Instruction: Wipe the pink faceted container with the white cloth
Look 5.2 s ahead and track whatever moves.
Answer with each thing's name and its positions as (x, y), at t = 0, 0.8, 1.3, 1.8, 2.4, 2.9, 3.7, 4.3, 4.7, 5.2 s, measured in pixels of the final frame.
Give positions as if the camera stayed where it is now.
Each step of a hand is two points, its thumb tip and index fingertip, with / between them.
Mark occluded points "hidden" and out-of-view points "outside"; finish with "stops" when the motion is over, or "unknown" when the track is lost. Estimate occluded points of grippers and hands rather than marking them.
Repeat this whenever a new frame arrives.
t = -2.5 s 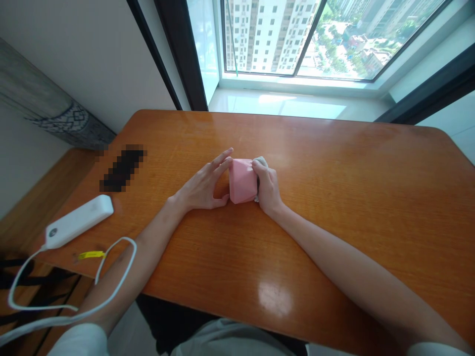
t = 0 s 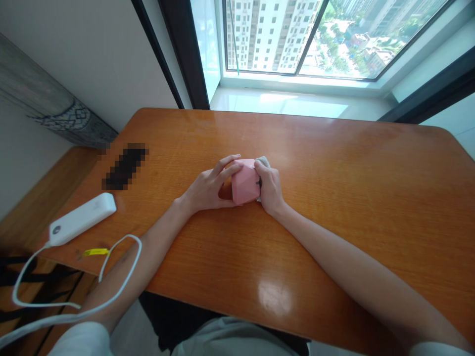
white cloth: (263, 162) (262, 164) (262, 164) (262, 163) (260, 165) (261, 164) (259, 168) (257, 173) (256, 178) (256, 179)
left hand: (240, 203)/(241, 162) (244, 204)/(239, 159) (241, 215)/(241, 158) (242, 210)/(240, 160) (242, 210)/(237, 158) (241, 211)/(242, 165) (240, 202)/(238, 162) (238, 205)/(237, 162) stops
right hand: (256, 159)/(259, 176) (254, 162)/(256, 177) (254, 161)/(257, 177) (255, 161)/(257, 177) (253, 163)/(255, 180) (253, 160)/(255, 178) (250, 164)/(254, 182) (245, 174)/(248, 187) (244, 184)/(237, 175) (246, 182)/(236, 173)

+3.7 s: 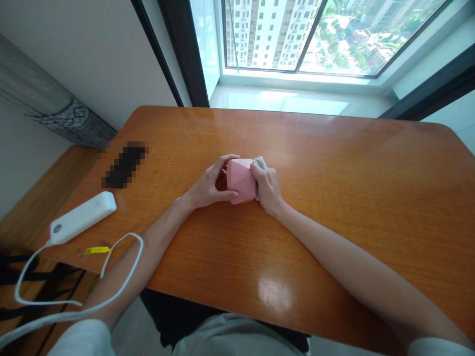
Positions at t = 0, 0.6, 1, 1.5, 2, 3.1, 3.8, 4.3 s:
white cloth: (260, 165) (258, 171) (256, 176) (256, 176) (256, 177) (256, 177) (258, 178) (253, 178)
left hand: (240, 200)/(239, 160) (238, 203)/(237, 159) (236, 203)/(235, 160) (236, 202)/(235, 161) (235, 202)/(236, 162) (239, 216)/(242, 167) (247, 209)/(243, 162) (243, 192)/(236, 158)
right hand: (250, 162)/(255, 180) (245, 171)/(248, 185) (245, 182)/(237, 173) (247, 180)/(236, 171) (248, 184)/(233, 172) (248, 196)/(238, 177) (244, 196)/(241, 180) (239, 193)/(241, 192)

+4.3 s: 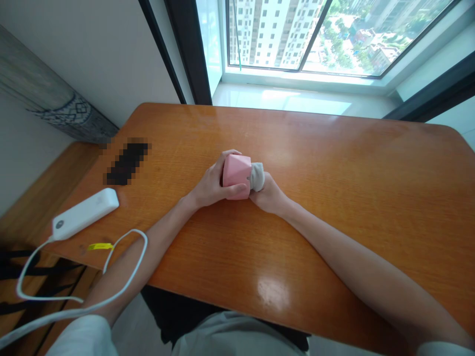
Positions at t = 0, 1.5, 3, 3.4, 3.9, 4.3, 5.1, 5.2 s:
pink faceted container: (237, 176) (234, 176) (250, 180) stops
white cloth: (257, 177) (250, 185) (264, 165) (265, 164) (266, 164) stops
left hand: (246, 190)/(240, 157) (227, 184)/(237, 145) (251, 203)/(244, 156) (250, 200)/(250, 158) (251, 201)/(250, 160) (251, 207)/(245, 154) stops
right hand: (242, 192)/(244, 190) (244, 184)/(241, 193) (244, 161)/(247, 172) (245, 167)/(249, 174) (246, 168)/(248, 175) (245, 171)/(247, 178) (243, 174)/(251, 183) (243, 173)/(249, 182)

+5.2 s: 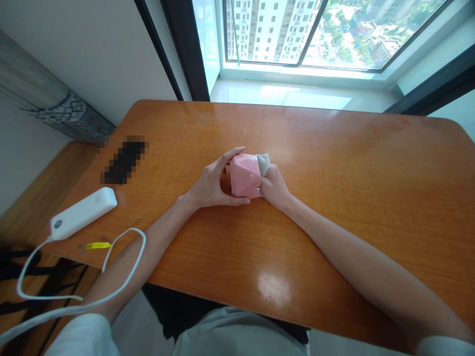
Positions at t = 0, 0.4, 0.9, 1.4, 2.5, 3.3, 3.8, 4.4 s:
pink faceted container: (245, 176) (243, 176) (243, 176) (243, 177) (241, 177) (237, 177) (239, 178) (234, 180)
left hand: (249, 205)/(244, 150) (248, 198)/(242, 157) (246, 210)/(243, 150) (246, 203)/(249, 167) (243, 213)/(246, 160) (245, 194)/(241, 157) (241, 213)/(246, 164) (242, 206)/(239, 152)
right hand: (241, 170)/(248, 179) (244, 174)/(248, 181) (244, 173)/(244, 176) (244, 173)/(248, 177) (238, 173)/(241, 176) (242, 178)/(247, 182) (240, 176)/(244, 179) (239, 177)/(235, 166)

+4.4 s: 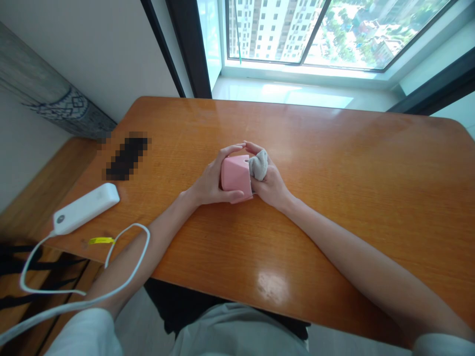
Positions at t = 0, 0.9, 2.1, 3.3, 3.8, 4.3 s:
left hand: (245, 203)/(243, 148) (245, 207)/(251, 161) (246, 193)/(253, 170) (232, 188)/(243, 166) (247, 184)/(252, 168) (244, 173)/(249, 163)
right hand: (242, 174)/(238, 163) (243, 170)/(240, 167) (243, 174)/(246, 178) (242, 179)/(240, 181) (240, 179)/(232, 169) (239, 180)/(234, 162)

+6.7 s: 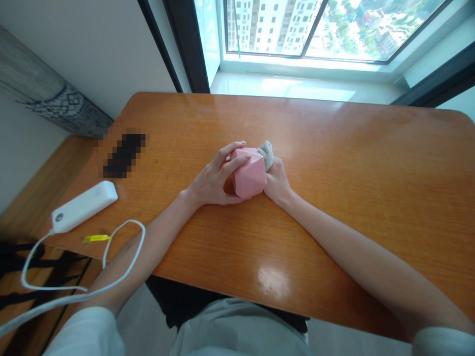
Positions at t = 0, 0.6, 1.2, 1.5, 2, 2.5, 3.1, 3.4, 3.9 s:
pink faceted container: (249, 172) (240, 172) (227, 162) (228, 161) (232, 163) (238, 176) (250, 160) (237, 161) (232, 160)
white cloth: (266, 155) (270, 164) (251, 166) (296, 137) (289, 128) (257, 165) (269, 151) (254, 153) (245, 158)
left hand: (249, 202)/(248, 161) (241, 201)/(244, 144) (215, 150)/(242, 150) (211, 146)/(239, 143) (215, 151)/(240, 149) (236, 174)/(248, 169) (256, 187)/(251, 144) (246, 172)/(238, 140) (237, 164)/(235, 140)
right hand: (242, 165)/(246, 166) (248, 172)/(249, 152) (245, 174)/(239, 154) (289, 141)/(289, 130) (274, 153)/(273, 138) (251, 168)/(244, 144) (267, 156)/(260, 133) (254, 164)/(253, 131) (245, 170)/(239, 140)

